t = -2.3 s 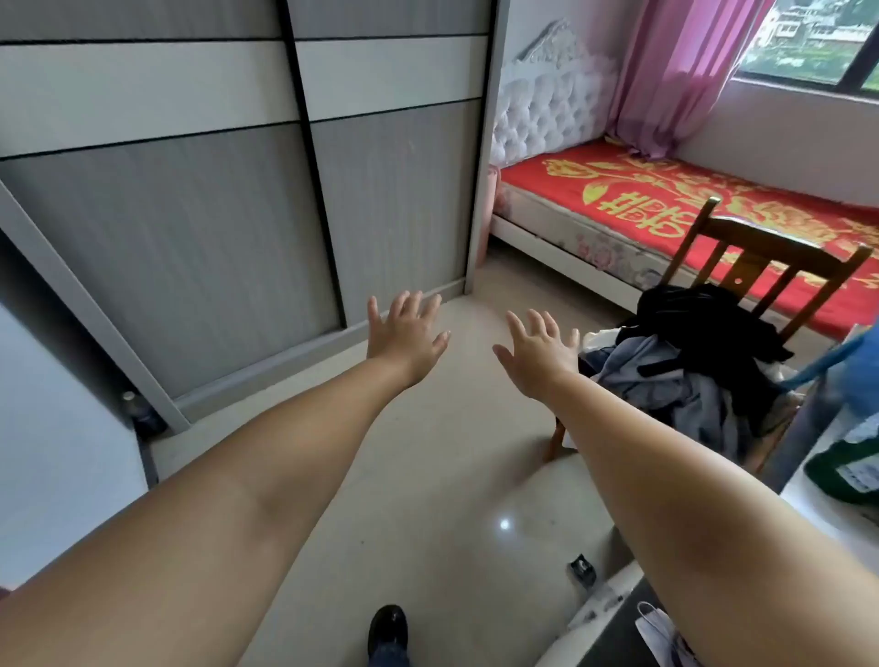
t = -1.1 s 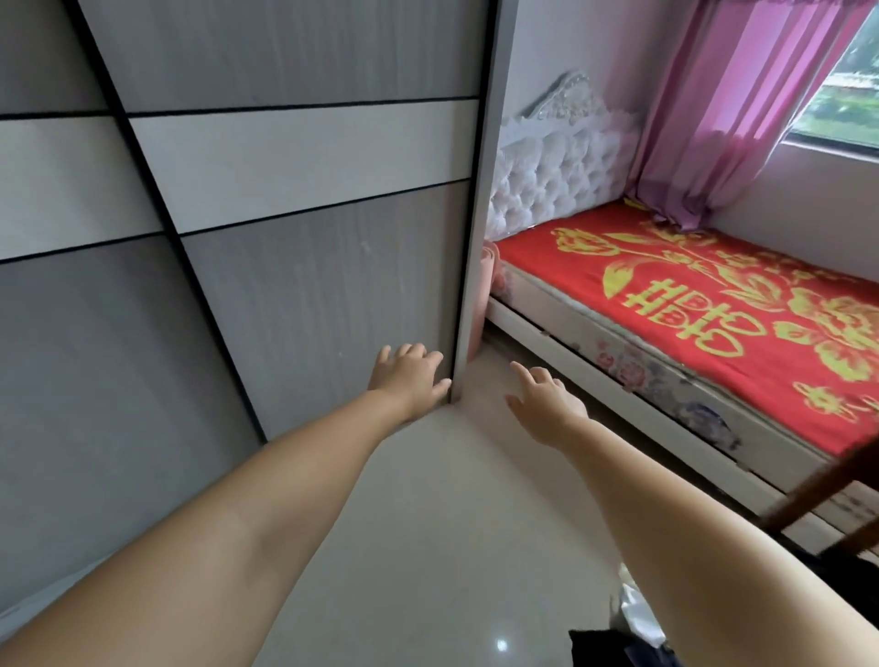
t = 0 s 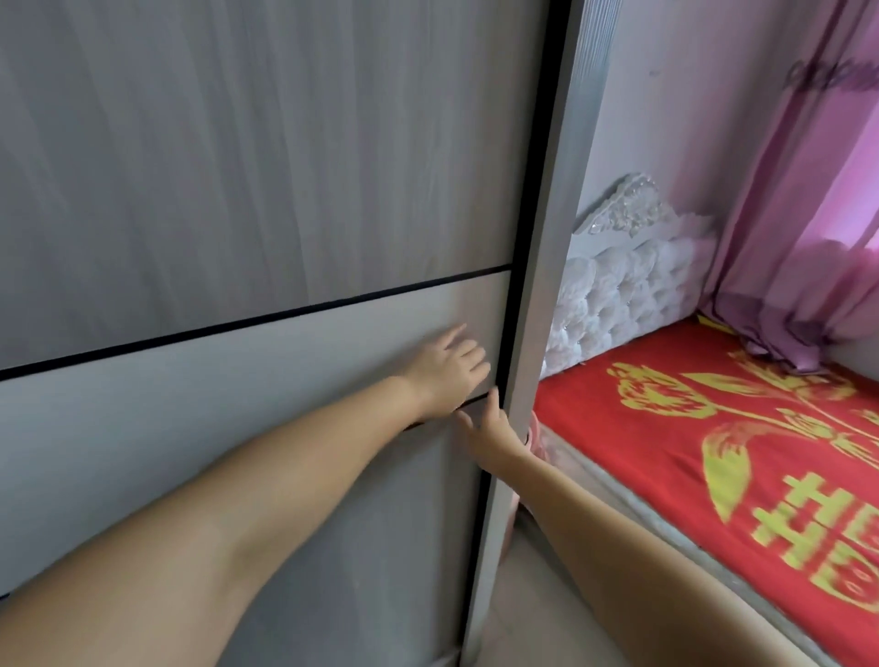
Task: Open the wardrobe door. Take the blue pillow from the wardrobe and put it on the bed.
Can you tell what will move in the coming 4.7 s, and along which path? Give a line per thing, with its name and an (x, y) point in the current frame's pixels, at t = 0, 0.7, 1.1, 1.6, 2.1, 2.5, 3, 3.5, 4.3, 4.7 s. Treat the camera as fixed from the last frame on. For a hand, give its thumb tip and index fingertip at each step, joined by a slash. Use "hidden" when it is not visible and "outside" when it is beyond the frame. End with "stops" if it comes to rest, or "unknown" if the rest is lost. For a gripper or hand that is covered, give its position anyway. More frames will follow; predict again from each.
gray sliding wardrobe door with white band: (275, 330) (293, 334) (185, 366) outside outside hidden hidden hidden hidden hidden
left hand: (466, 377)/(480, 359) (486, 334)/(498, 323) (408, 363)/(408, 370) (179, 442)/(178, 458) outside outside outside outside (263, 556)/(255, 543) (261, 523)/(253, 503)
right hand: (459, 411)/(492, 387) (469, 403)/(496, 387) (413, 424)/(430, 404) (239, 485)/(262, 490) outside outside outside (80, 629)/(120, 631) (316, 535)/(322, 509) (296, 506)/(302, 482)

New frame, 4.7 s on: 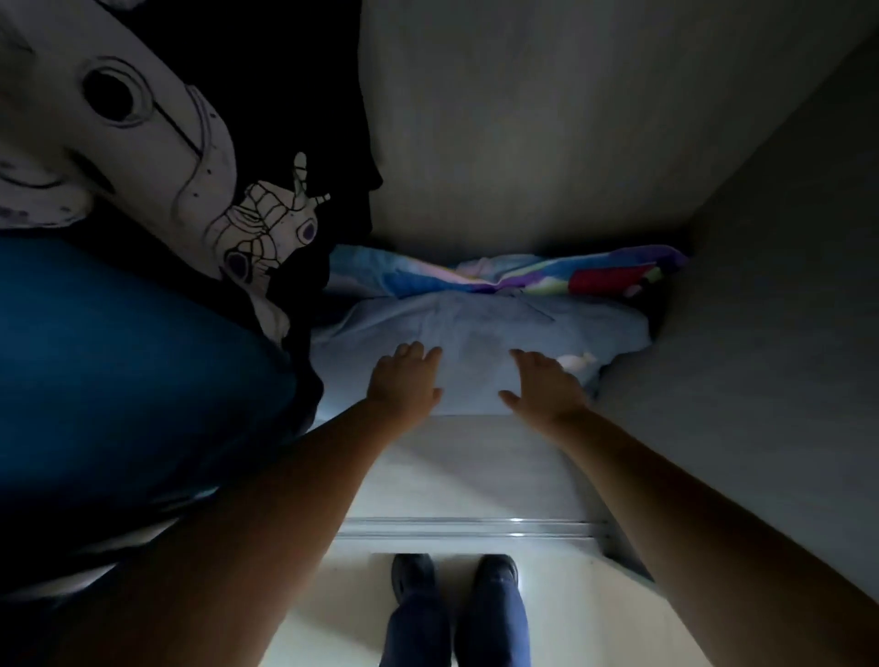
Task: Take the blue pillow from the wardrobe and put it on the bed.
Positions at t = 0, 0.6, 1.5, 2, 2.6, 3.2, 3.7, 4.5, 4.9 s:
blue pillow: (474, 351) (461, 367) (526, 377) outside hidden hidden hidden hidden hidden
left hand: (441, 386)/(437, 344) (418, 374)/(407, 334) (445, 292)/(464, 266) (782, 611)/(821, 598) unknown
right hand: (497, 386)/(514, 344) (497, 370)/(508, 329) (601, 353)/(597, 338) outside unknown

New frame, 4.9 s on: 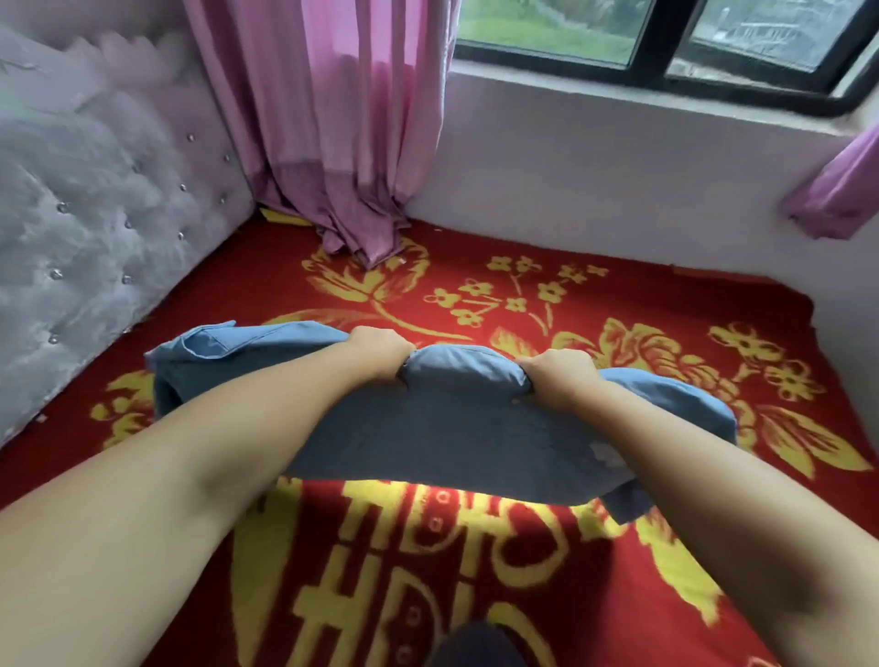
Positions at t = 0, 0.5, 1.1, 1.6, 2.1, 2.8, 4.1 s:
blue pillow: (450, 424) (478, 334) (371, 302) (402, 242) (401, 215) (290, 186) (274, 240)
left hand: (408, 381)/(405, 366) (431, 296)/(426, 285) (321, 267)/(318, 259) (356, 210)/(345, 204) (365, 196)/(349, 190) (248, 182)/(238, 181) (221, 255)/(186, 264)
right hand: (514, 391)/(523, 372) (529, 301)/(540, 281) (411, 261)/(422, 246) (436, 189)/(442, 173) (428, 157)/(425, 156) (297, 131)/(301, 133) (290, 213)/(281, 204)

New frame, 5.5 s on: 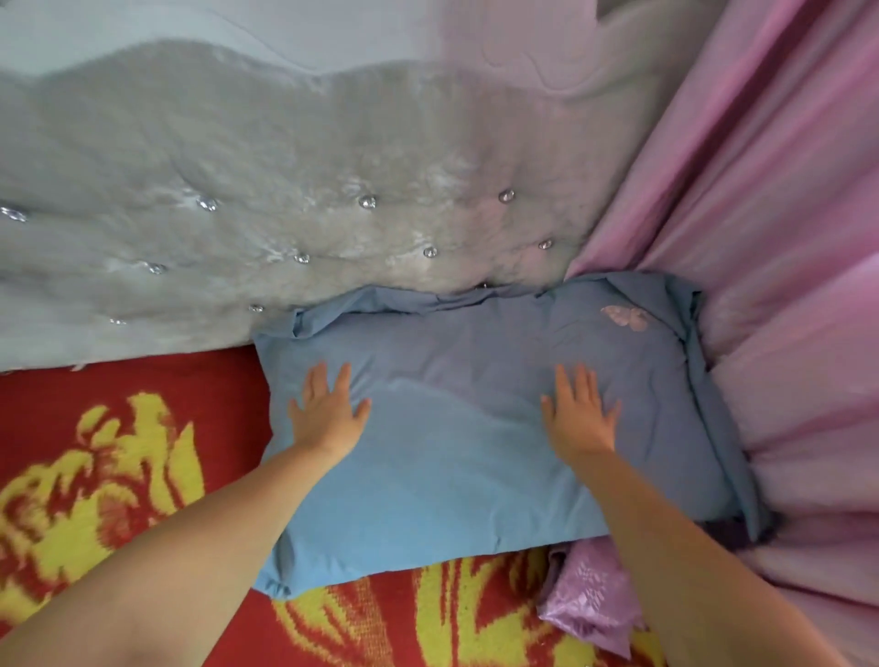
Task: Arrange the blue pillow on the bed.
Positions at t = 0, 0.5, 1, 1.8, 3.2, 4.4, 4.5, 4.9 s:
left hand: (362, 395)/(340, 360) (73, 328)/(88, 295) (160, 123)/(208, 84) outside/(232, 566) unknown
right hand: (547, 397)/(563, 365) (285, 321)/(308, 309) (304, 219)/(376, 199) outside unknown

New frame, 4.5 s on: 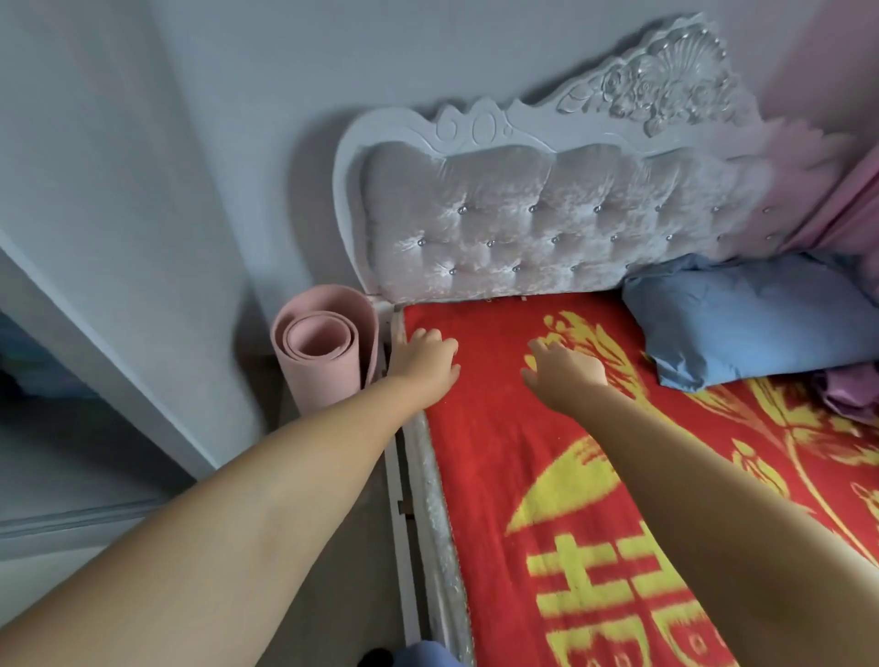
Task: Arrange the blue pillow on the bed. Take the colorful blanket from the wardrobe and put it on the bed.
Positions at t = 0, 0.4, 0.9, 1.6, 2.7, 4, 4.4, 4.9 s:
colorful pillow-like blanket: (34, 364) (34, 364) (34, 364) (34, 364) (34, 364) (27, 375) (3, 450) outside
left hand: (457, 361)/(450, 352) (384, 411)/(376, 412) (127, 519)/(132, 505) outside (79, 314)/(91, 289) outside/(1, 319) outside (18, 599)/(58, 582)
right hand: (524, 364)/(534, 343) (461, 413)/(475, 388) (238, 506)/(254, 475) outside (145, 320)/(141, 291) (53, 359)/(71, 362) (21, 453)/(42, 460) outside

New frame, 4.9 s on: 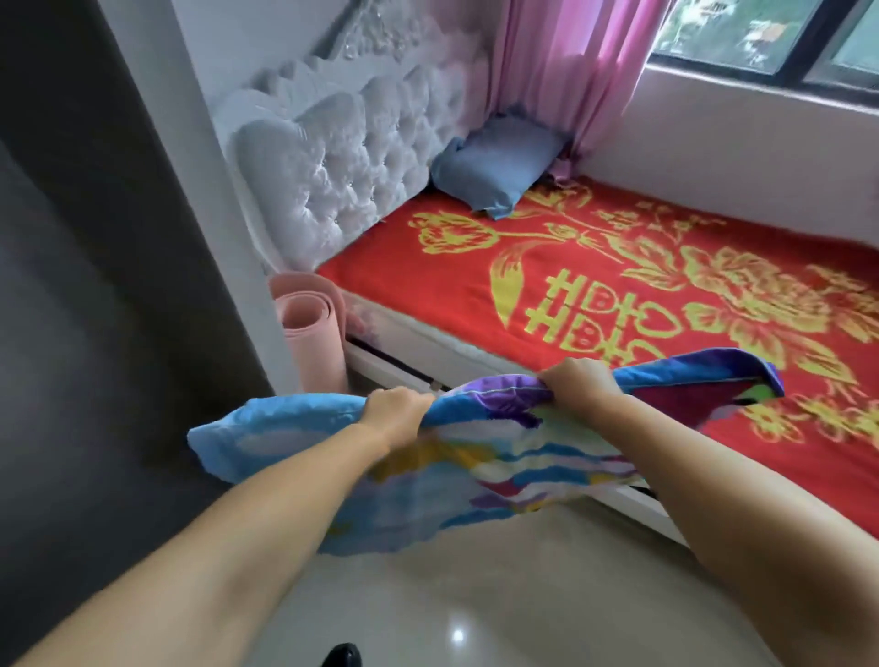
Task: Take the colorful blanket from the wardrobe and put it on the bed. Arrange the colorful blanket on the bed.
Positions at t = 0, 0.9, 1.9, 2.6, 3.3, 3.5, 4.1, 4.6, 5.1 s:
colorful pillow-like blanket: (481, 454) (518, 220) (430, 242) (426, 258) (433, 243) stops
left hand: (422, 423)/(426, 408) (483, 188)/(485, 184) (407, 225)/(401, 211) (417, 221)/(410, 218) (399, 227)/(383, 216) (395, 224)/(382, 216) (435, 153)/(431, 147) (438, 125)/(429, 116) (417, 143)/(401, 133)
right hand: (546, 387)/(547, 393) (569, 158)/(569, 165) (438, 212)/(436, 204) (466, 261)/(475, 269) (453, 252)/(477, 260) (450, 254)/(468, 265) (463, 178)/(472, 169) (483, 146)/(484, 128) (478, 151)/(472, 131)

